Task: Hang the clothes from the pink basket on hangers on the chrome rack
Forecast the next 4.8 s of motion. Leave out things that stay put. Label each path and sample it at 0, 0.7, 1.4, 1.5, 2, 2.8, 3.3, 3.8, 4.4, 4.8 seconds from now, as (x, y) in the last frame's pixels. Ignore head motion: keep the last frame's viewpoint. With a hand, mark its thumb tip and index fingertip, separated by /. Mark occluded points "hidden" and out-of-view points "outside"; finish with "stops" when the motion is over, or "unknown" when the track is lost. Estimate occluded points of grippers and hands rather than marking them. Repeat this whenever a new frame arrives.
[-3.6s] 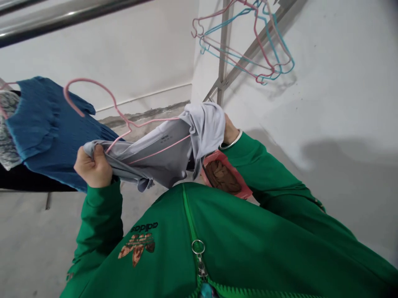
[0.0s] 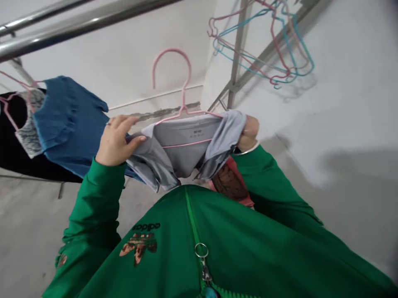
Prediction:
light gray shirt: (187, 149) (173, 140) (166, 140) (165, 139) (169, 139) (166, 139) (172, 135) (177, 133) (188, 138) (170, 136)
pink hanger: (184, 118) (149, 109) (142, 106) (140, 104) (156, 104) (145, 104) (156, 100) (147, 105) (171, 94) (118, 92)
left hand: (142, 135)/(137, 127) (122, 129)/(120, 136) (114, 129)/(112, 134) (114, 129)/(112, 135) (127, 127)/(126, 131) (118, 131)/(113, 138) (122, 122)/(115, 132) (127, 126)/(126, 128) (121, 131)/(121, 127) (131, 164)/(135, 165)
right hand: (226, 123)/(230, 128) (225, 98)/(223, 98) (232, 102)/(230, 106) (236, 99)/(233, 105) (206, 110)/(208, 115) (233, 103)/(233, 113) (215, 106)/(212, 105) (211, 99)/(209, 100) (223, 102)/(220, 106) (179, 111)/(182, 112)

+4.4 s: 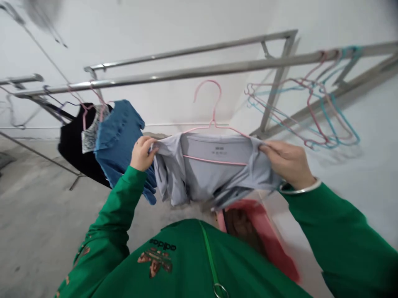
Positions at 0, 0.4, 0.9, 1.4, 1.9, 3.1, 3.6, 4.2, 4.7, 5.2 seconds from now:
light gray shirt: (211, 170) (193, 164) (150, 160) (138, 159) (145, 135) stops
pink hanger: (213, 132) (179, 124) (135, 105) (128, 110) (127, 102) stops
khaki shirt: (243, 228) (243, 228) (243, 228) (243, 228) (243, 228) (255, 212) (295, 212) (188, 201) (175, 178) (175, 180)
left hand: (156, 148)/(156, 144) (152, 178)/(155, 180) (149, 193)/(153, 195) (145, 198)/(148, 201) (163, 204)/(164, 209) (209, 230)/(209, 234) (234, 196)/(237, 186) (158, 174)/(167, 163) (154, 155)/(158, 149) (159, 153)/(156, 151)
right hand: (257, 148)/(253, 150) (216, 147)/(216, 147) (148, 130)/(152, 133) (136, 134)/(139, 138) (188, 199)/(190, 200) (261, 220)/(258, 228) (272, 270)/(241, 246) (216, 149)/(206, 152) (198, 143)/(191, 142) (211, 164)/(209, 152)

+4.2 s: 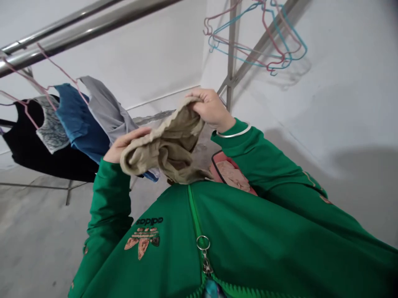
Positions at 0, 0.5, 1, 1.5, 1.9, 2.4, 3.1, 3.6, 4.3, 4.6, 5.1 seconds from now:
khaki shirt: (171, 147) (156, 141) (158, 145) (159, 157) (171, 149) (191, 134) (192, 143) (187, 143) (173, 151) (186, 147) (195, 143)
pink hanger with green tip: (248, 37) (248, 37) (248, 37) (248, 37) (240, 15) (217, 75) (189, 122) (186, 108) (198, 149) (190, 138) (198, 132)
left hand: (139, 144)/(146, 132) (133, 135)/(134, 127) (136, 129)/(133, 129) (161, 142)/(158, 141) (162, 141)/(158, 142) (170, 131)/(168, 134) (171, 134)/(177, 129) (159, 139)/(162, 132) (155, 138)/(156, 143) (172, 138)/(174, 142) (174, 137)/(176, 138)
right hand: (186, 101)/(180, 108) (169, 102)/(161, 103) (190, 123)/(184, 113) (219, 87)/(220, 77) (250, 30)/(253, 28) (221, 98)/(222, 100) (189, 142)/(188, 123) (189, 125)/(184, 111) (209, 145)/(205, 148) (190, 142)/(186, 146) (199, 126)/(200, 120)

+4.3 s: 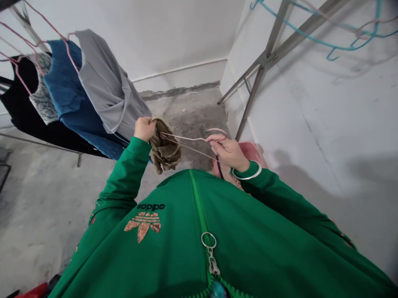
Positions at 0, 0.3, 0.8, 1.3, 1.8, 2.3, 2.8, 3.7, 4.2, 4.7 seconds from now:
khaki shirt: (164, 146) (177, 145) (186, 143) (179, 145) (181, 146) (181, 148) (179, 144) (179, 141) (186, 140) (200, 135)
pink hanger with green tip: (196, 145) (191, 130) (201, 125) (203, 119) (183, 126) (183, 131) (178, 124) (167, 122) (183, 115) (204, 109)
left hand: (155, 121)/(156, 126) (173, 124)/(175, 129) (175, 124)/(178, 125) (173, 122)/(175, 122) (160, 134)/(162, 129) (161, 135)/(164, 131) (151, 131)/(157, 123) (150, 127)/(156, 119) (151, 129)/(157, 111) (151, 129)/(149, 115)
right hand: (211, 143)/(206, 144) (190, 134)/(186, 137) (205, 117)/(208, 109) (200, 136)/(199, 134) (217, 136)/(226, 114) (217, 137)/(214, 126) (219, 131)/(213, 126) (214, 129)/(207, 124) (215, 122)/(211, 123) (236, 115)/(227, 119)

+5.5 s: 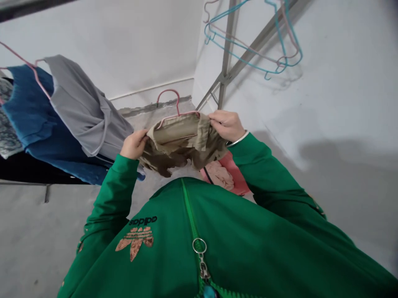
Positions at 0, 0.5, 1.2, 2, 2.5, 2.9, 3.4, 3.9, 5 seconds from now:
khaki shirt: (183, 143) (179, 144) (174, 142) (174, 146) (183, 146) (187, 145) (182, 138) (182, 136) (172, 141)
pink hanger with green tip: (179, 120) (169, 119) (157, 119) (158, 125) (177, 115) (177, 115) (177, 105) (183, 100) (177, 115)
left hand: (147, 136)/(152, 132) (139, 136)/(143, 133) (128, 136)/(133, 134) (131, 142)/(134, 140) (130, 142)/(131, 143) (131, 139)/(131, 134) (125, 130)/(129, 133) (128, 143)/(125, 137) (123, 133)/(127, 136)
right hand: (209, 120)/(204, 123) (213, 124)/(209, 120) (222, 125)/(220, 126) (211, 133)/(206, 125) (230, 118)/(223, 118) (227, 117)/(222, 117) (226, 111)/(220, 112) (232, 111)/(227, 115) (212, 127)/(211, 124)

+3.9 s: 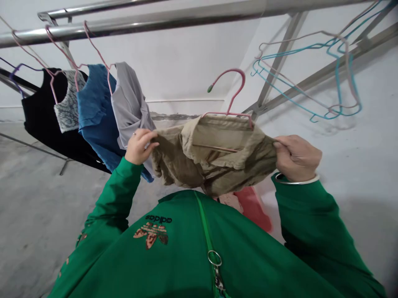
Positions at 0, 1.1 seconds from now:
khaki shirt: (215, 153) (201, 154)
pink hanger with green tip: (226, 120) (213, 131)
left hand: (160, 145)/(159, 138) (159, 134)/(161, 137)
right hand: (275, 143)/(267, 145) (245, 152)/(244, 149)

